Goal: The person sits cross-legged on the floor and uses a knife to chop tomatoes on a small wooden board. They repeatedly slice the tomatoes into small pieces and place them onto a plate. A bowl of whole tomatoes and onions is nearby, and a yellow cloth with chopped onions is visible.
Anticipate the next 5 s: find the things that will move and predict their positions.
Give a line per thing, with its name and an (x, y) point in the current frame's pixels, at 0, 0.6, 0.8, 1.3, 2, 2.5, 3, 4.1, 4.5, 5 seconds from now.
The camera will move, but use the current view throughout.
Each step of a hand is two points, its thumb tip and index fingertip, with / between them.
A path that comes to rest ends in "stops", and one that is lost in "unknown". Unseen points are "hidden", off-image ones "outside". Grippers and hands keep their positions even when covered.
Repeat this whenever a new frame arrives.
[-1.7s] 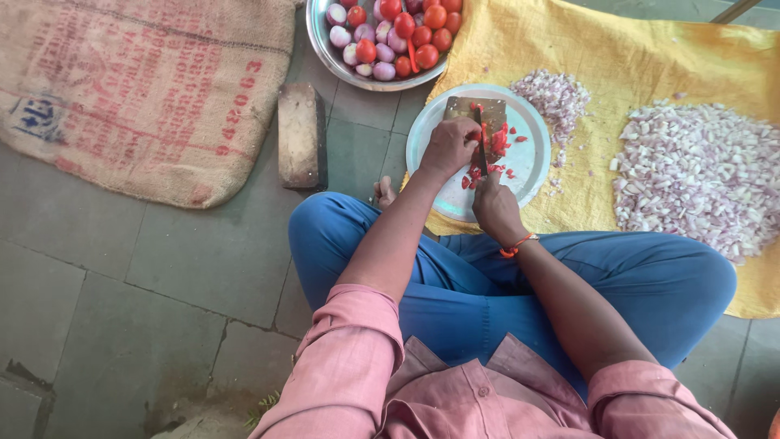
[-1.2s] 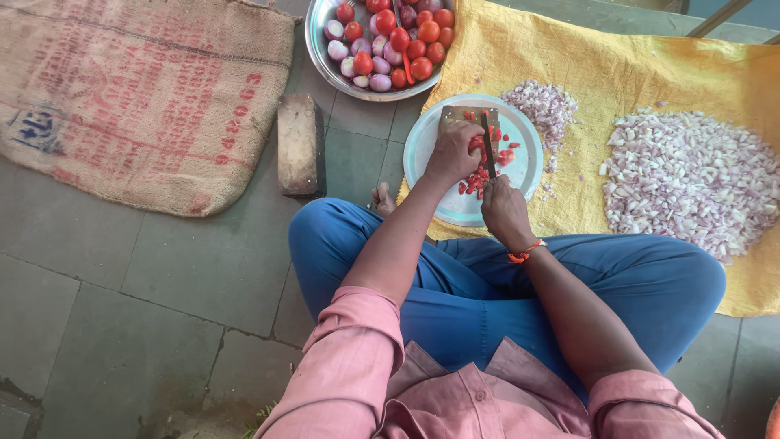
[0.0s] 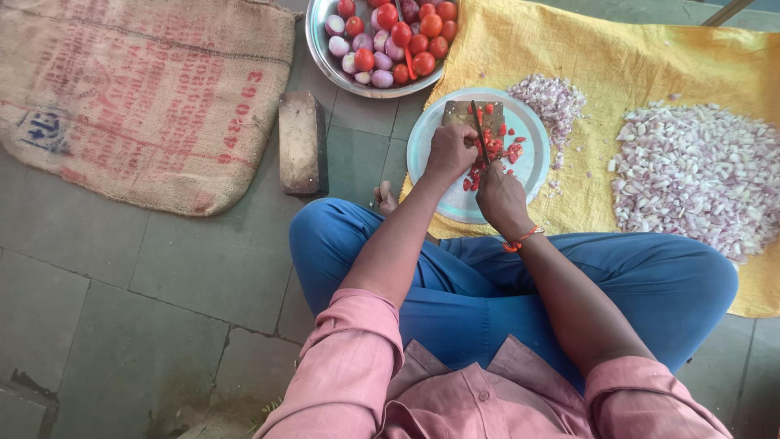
kitchen knife: (481, 139) (478, 133) (474, 140) (466, 135) (468, 140) (478, 166) (525, 156) (542, 150) (522, 141) (519, 140)
red tomato pieces: (474, 143) (471, 139) (465, 155) (456, 152) (462, 160) (464, 153) (477, 151) (499, 184) (492, 191) (515, 180)
left hand: (476, 147)/(478, 140) (473, 142)/(476, 138) (467, 144)/(468, 138) (463, 146)/(464, 140) (465, 145)/(467, 148) (465, 144)/(464, 141) (500, 155)/(471, 112) (506, 178)/(492, 137) (494, 168)/(497, 160) (450, 106)/(447, 91)
right hand: (484, 178)/(493, 180) (483, 180)/(482, 177) (472, 166)/(471, 171) (468, 173)/(478, 174) (468, 178)/(484, 178) (478, 202)/(481, 205) (530, 191)/(536, 205) (538, 179)/(540, 194) (518, 176)/(515, 178) (519, 172)/(520, 188)

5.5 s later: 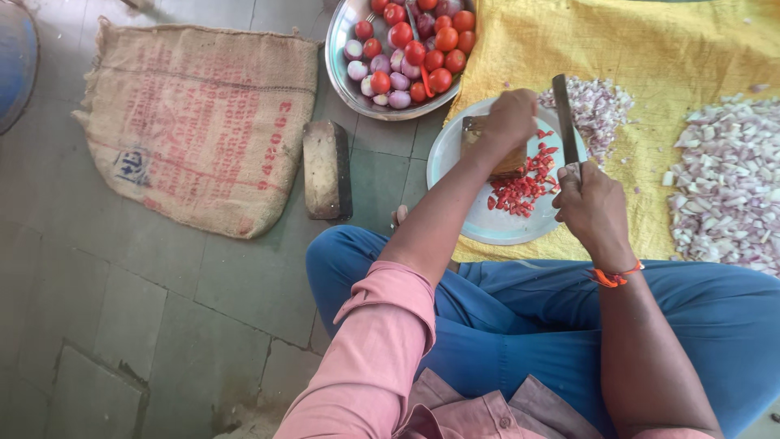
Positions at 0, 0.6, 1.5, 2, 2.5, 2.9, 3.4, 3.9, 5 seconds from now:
kitchen knife: (567, 126) (562, 121) (555, 125) (547, 138) (533, 137) (503, 139) (499, 138) (512, 171) (507, 129)
red tomato: (455, 61) (454, 67) (452, 116) (500, 142) (500, 144) (506, 144) (506, 141) (503, 139) (509, 132)
left hand: (530, 118)/(532, 116) (454, 53)/(442, 19) (465, 114)/(467, 103) (517, 130)/(505, 140) (506, 161)/(492, 139) (496, 156)/(496, 139) (500, 152)/(497, 142) (501, 150)/(499, 130) (492, 144)/(508, 132)
right hand: (559, 169)/(561, 184) (558, 162)/(560, 178) (551, 170)/(553, 185) (544, 176)/(550, 191) (531, 173)/(540, 188) (506, 174)/(518, 178) (509, 189)/(519, 180) (510, 197)/(514, 206) (506, 179)/(520, 166)

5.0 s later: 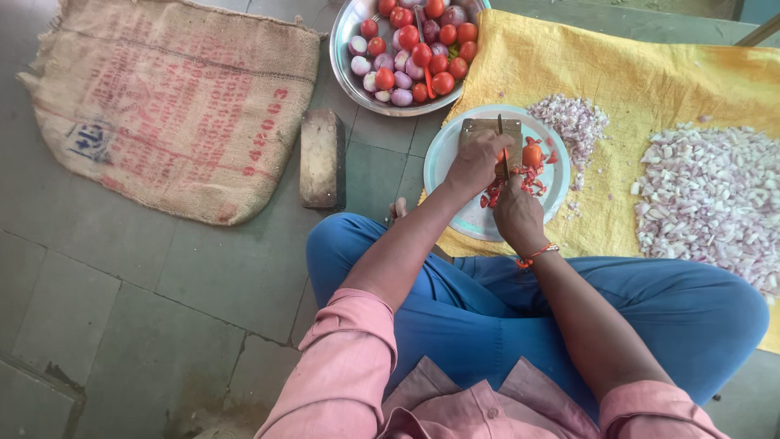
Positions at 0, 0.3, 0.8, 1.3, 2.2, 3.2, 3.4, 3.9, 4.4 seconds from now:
kitchen knife: (503, 150) (504, 154) (498, 157) (498, 156) (500, 157) (496, 157) (499, 154) (523, 156) (510, 159)
left hand: (490, 162)/(506, 152) (498, 164)/(504, 161) (487, 161)/(491, 161) (493, 161)/(495, 159) (496, 162)/(497, 160) (494, 159)/(495, 157) (489, 159)/(494, 153) (491, 162)/(508, 153) (495, 173)/(504, 149)
right hand: (499, 196)/(512, 186) (500, 196)/(510, 195) (500, 193)/(512, 197) (499, 198)/(510, 194) (501, 201)/(511, 198) (493, 196)/(504, 195) (495, 195)/(505, 194) (522, 189)/(528, 200) (514, 194)/(524, 197)

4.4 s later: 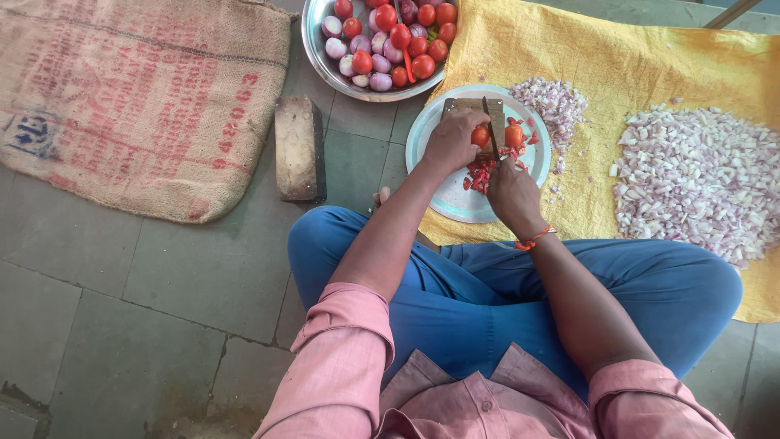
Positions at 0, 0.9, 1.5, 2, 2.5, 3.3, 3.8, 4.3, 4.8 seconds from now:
kitchen knife: (491, 132) (494, 120) (493, 144) (499, 120) (489, 120) (478, 139) (486, 137) (477, 150) (469, 141)
red tomato: (480, 135) (485, 137) (490, 140) (489, 132) (492, 135) (476, 145) (473, 147) (472, 150) (471, 144)
left hand: (476, 147)/(485, 121) (485, 141)/(488, 132) (480, 136)/(485, 133) (479, 136)/(486, 128) (482, 138)/(485, 133) (469, 141)/(471, 135) (468, 142)/(471, 139) stops
right hand: (495, 168)/(506, 171) (490, 170)/(498, 169) (496, 181)/(509, 181) (493, 159)/(501, 162) (490, 174)/(501, 167) (479, 183)/(488, 180) (481, 187)/(488, 177) (478, 181)/(489, 180) (469, 185)/(481, 183)

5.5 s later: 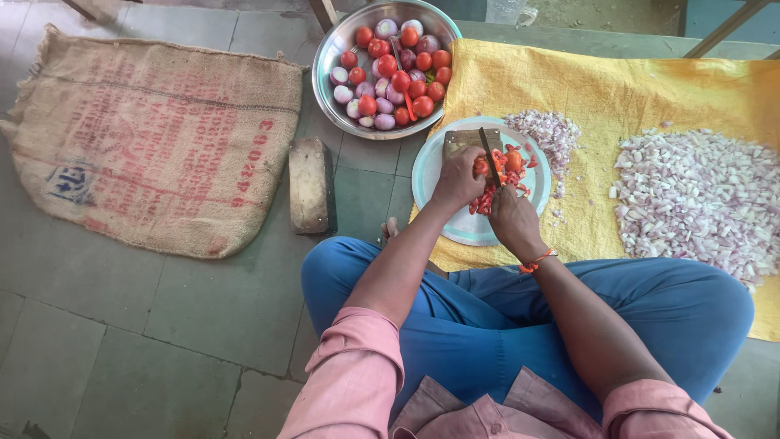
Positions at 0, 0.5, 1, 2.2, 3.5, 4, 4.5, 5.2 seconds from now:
kitchen knife: (490, 160) (486, 149) (483, 153) (514, 185) (480, 175) (495, 197) (530, 177) (532, 186)
left hand: (479, 171)/(482, 154) (481, 166)/(482, 161) (477, 167)/(481, 158) (469, 163)/(474, 151) (464, 161)/(465, 161) (466, 162)/(466, 158) (479, 169)/(481, 150) (483, 174)/(499, 143)
right hand: (494, 191)/(504, 195) (487, 197)/(498, 191) (488, 190)/(498, 190) (522, 215)/(526, 226) (489, 211)/(496, 209) (508, 223)/(514, 232) (540, 206)/(550, 215) (537, 201)/(544, 208)

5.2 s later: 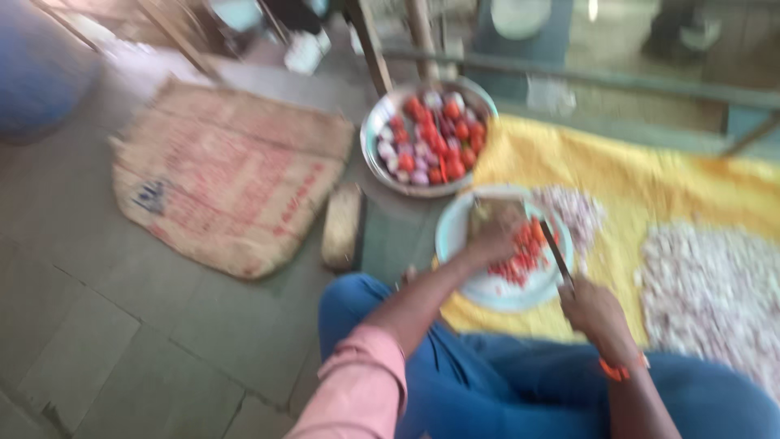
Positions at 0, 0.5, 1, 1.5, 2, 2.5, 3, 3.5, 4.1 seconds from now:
kitchen knife: (557, 256) (538, 237) (542, 241) (611, 222) (641, 216) (575, 220) (510, 231) (520, 232) (512, 216)
red tomato: (522, 240) (513, 251) (520, 267) (541, 270) (516, 269) stops
red tomato half: (537, 232) (537, 232) (537, 232) (537, 232) (555, 232) (516, 223) (499, 232) (508, 236) (511, 232)
left hand: (511, 239)/(529, 213) (517, 242)/(525, 231) (512, 226)/(508, 219) (541, 275)/(550, 265) (547, 240)/(563, 220) (519, 235)/(517, 214) (500, 234)/(504, 227) (506, 231)/(510, 226) (507, 225)/(519, 214)
right hand: (561, 271)/(568, 280) (540, 272)/(541, 284) (541, 271)/(538, 286) (599, 256)/(595, 272) (624, 246)/(620, 265) (572, 260)/(572, 278) (514, 262)/(523, 263) (507, 264)/(517, 251) (514, 252)/(525, 250)

